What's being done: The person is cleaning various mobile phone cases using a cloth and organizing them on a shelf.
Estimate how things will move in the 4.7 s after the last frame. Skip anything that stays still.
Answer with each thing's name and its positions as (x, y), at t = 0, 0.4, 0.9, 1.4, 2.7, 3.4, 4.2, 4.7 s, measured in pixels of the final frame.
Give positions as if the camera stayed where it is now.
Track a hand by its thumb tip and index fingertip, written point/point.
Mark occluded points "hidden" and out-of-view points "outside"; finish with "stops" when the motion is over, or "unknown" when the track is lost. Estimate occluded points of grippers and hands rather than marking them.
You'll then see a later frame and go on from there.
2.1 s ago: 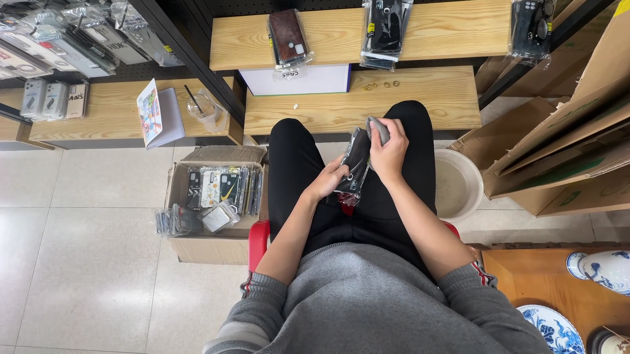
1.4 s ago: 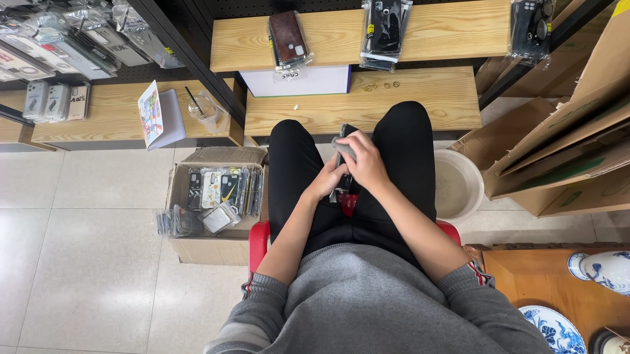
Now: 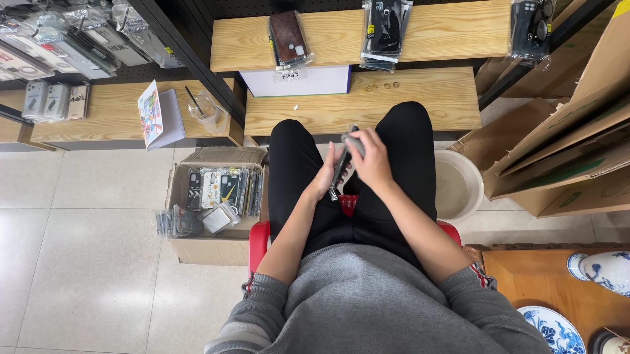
black phone case in plastic wrap: (343, 162) (342, 161) (344, 162) (352, 158) (385, 26) (388, 18) stops
brown phone case in plastic wrap: (287, 38) (287, 38) (287, 38) (287, 38) (287, 38) (293, 29) (320, 31) (215, 50)
gray cleaning cloth: (353, 144) (353, 144) (358, 142) (372, 131) (371, 128) (369, 130) (366, 132) (364, 133)
left hand: (332, 139)/(354, 148) (334, 140)/(351, 146) (336, 138)/(357, 149) (355, 162)/(359, 150) (377, 17)/(365, 16) (305, 45)/(271, 34) (325, 48)/(318, 61) (234, 62)/(234, 70)
right hand: (349, 144)/(350, 136) (346, 143)/(348, 138) (352, 140)/(354, 134) (365, 126)/(369, 123) (368, 125)/(370, 126) (365, 126)/(368, 127) (362, 130)/(365, 127) (360, 130)/(365, 126)

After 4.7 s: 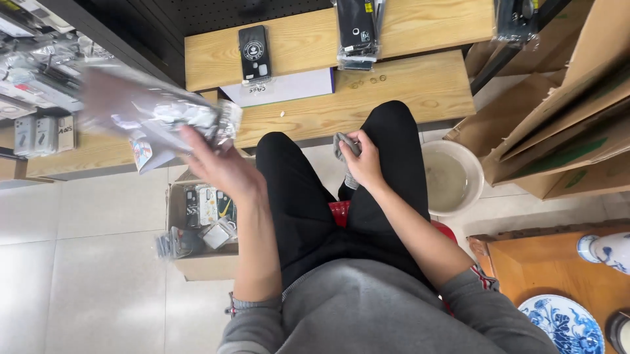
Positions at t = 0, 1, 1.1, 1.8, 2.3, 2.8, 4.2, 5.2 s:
brown phone case in plastic wrap: (153, 108) (318, 154) (325, 158) (319, 156) (317, 158) (316, 158) (311, 155) (334, 173)
gray cleaning cloth: (345, 146) (327, 162) (333, 153) (316, 159) (311, 170) (313, 169) (315, 169) (344, 142)
left hand: (174, 118)/(185, 117) (302, 149)/(321, 148) (309, 152)/(328, 154) (302, 147)/(326, 150) (294, 152)/(319, 151) (294, 151)/(315, 150) (293, 151)/(317, 151) (329, 161)/(342, 171)
right hand: (341, 143)/(346, 138) (321, 163)/(316, 157) (328, 154)/(326, 147) (322, 167)/(306, 156) (315, 174)/(303, 168) (316, 174)/(306, 168) (319, 175)/(308, 169) (344, 145)/(338, 135)

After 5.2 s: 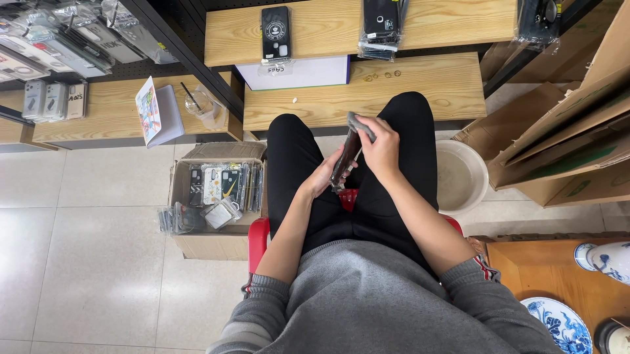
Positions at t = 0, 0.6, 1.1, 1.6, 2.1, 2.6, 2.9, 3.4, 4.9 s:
brown phone case in plastic wrap: (346, 157) (334, 147) (321, 140) (341, 141) (321, 134) (341, 142) (348, 151) (348, 157) (323, 138)
gray cleaning cloth: (360, 126) (343, 140) (324, 157) (374, 122) (341, 143) (353, 133) (369, 123) (359, 127) (332, 157)
left hand: (343, 145)/(355, 157) (331, 140)/(343, 147) (314, 139)/(328, 143) (340, 144)/(327, 129) (323, 133)/(325, 130) (348, 144)/(341, 135) (346, 146)/(346, 145) (334, 136)/(360, 162) (306, 131)/(324, 132)
right hand: (360, 129)/(356, 118) (342, 143)/(336, 133) (327, 161)/(318, 155) (370, 119)/(369, 114) (345, 148)/(337, 140) (353, 137)/(349, 126) (366, 126)/(365, 117) (358, 131)/(356, 122) (331, 161)/(326, 156)

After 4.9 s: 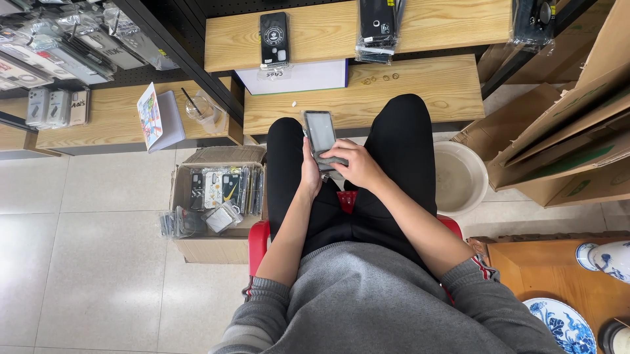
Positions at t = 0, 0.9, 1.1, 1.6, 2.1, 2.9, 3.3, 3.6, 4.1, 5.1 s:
brown phone case in plastic wrap: (322, 141) (313, 137) (313, 138) (328, 142) (342, 154) (334, 145) (342, 155) (340, 150) (330, 144) (337, 146)
gray cleaning cloth: (331, 159) (330, 159) (339, 149) (344, 144) (353, 134) (332, 151) (352, 134) (344, 142) (332, 154) (348, 140)
left hand: (305, 134)/(323, 135) (298, 130)/(308, 132) (296, 129)/(306, 130) (316, 132)/(324, 132) (325, 137)/(350, 148) (309, 137)/(331, 143) (329, 133)/(347, 142) (321, 131)/(344, 141) (303, 135)/(327, 138) (330, 124)/(332, 135)
right hand: (330, 163)/(325, 159) (330, 164)/(323, 159) (338, 152)/(332, 147) (344, 149)/(336, 141) (351, 136)/(346, 127) (332, 154)/(326, 148) (349, 139)/(346, 131) (341, 146)/(336, 137) (329, 159)/(324, 152) (344, 144)/(340, 135)

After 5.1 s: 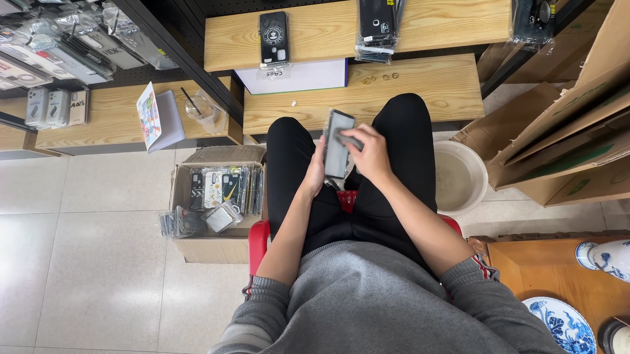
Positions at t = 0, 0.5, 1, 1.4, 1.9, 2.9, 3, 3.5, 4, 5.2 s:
brown phone case in plastic wrap: (338, 145) (346, 152) (317, 136) (327, 139) (326, 144) (332, 146) (336, 150) (323, 142) (323, 141) (338, 153)
gray cleaning cloth: (348, 139) (365, 128) (340, 147) (355, 134) (340, 147) (347, 139) (359, 131) (333, 152) (337, 148) (360, 131)
left hand: (330, 123)/(332, 134) (353, 134)/(348, 141) (308, 127)/(312, 131) (313, 129)/(315, 133) (318, 140)/(322, 127) (323, 137)/(340, 143) (330, 137)/(349, 145) (311, 137)/(322, 139) (312, 137)/(325, 141) (340, 143)/(350, 148)
right hand: (344, 143)/(341, 134) (360, 128)/(359, 119) (336, 150)/(332, 143) (344, 136)/(349, 128) (332, 148)/(332, 139) (340, 141)/(340, 134) (351, 130)/(353, 124) (327, 153)/(324, 146) (330, 151)/(328, 143) (350, 128)/(351, 122)

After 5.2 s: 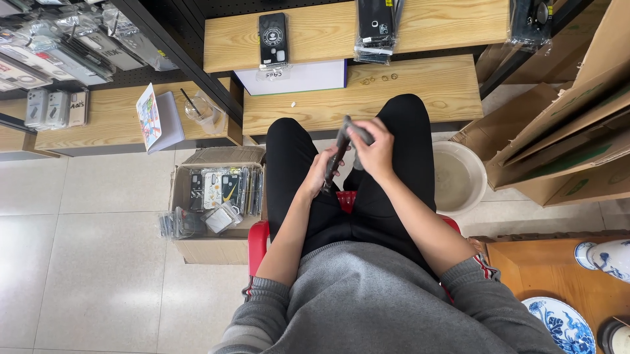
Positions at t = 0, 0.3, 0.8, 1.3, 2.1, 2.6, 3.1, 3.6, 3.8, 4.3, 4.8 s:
brown phone case in plastic wrap: (338, 154) (321, 143) (326, 143) (331, 145) (322, 141) (335, 145) (342, 154) (327, 148) (330, 148) (326, 147) (332, 149)
gray cleaning cloth: (359, 132) (331, 162) (340, 149) (353, 136) (346, 138) (360, 129) (366, 124) (342, 144) (347, 139) (338, 151) (350, 136)
left hand: (340, 144)/(350, 149) (313, 134)/(325, 138) (320, 138)/(327, 137) (323, 135)/(337, 139) (309, 137)/(323, 136) (334, 132)/(344, 136) (347, 155)/(345, 147) (320, 137)/(334, 139) (328, 143)/(336, 136) (324, 136)/(326, 130) (336, 141)/(331, 131)
right hand: (349, 129)/(351, 124) (321, 160)/(320, 152) (330, 150)/(330, 142) (346, 135)/(346, 129) (338, 141)/(341, 134) (352, 127)/(356, 122) (357, 120)/(360, 115) (335, 146)/(332, 137) (343, 140)/(339, 130) (332, 152)/(327, 146) (342, 137)/(341, 130)

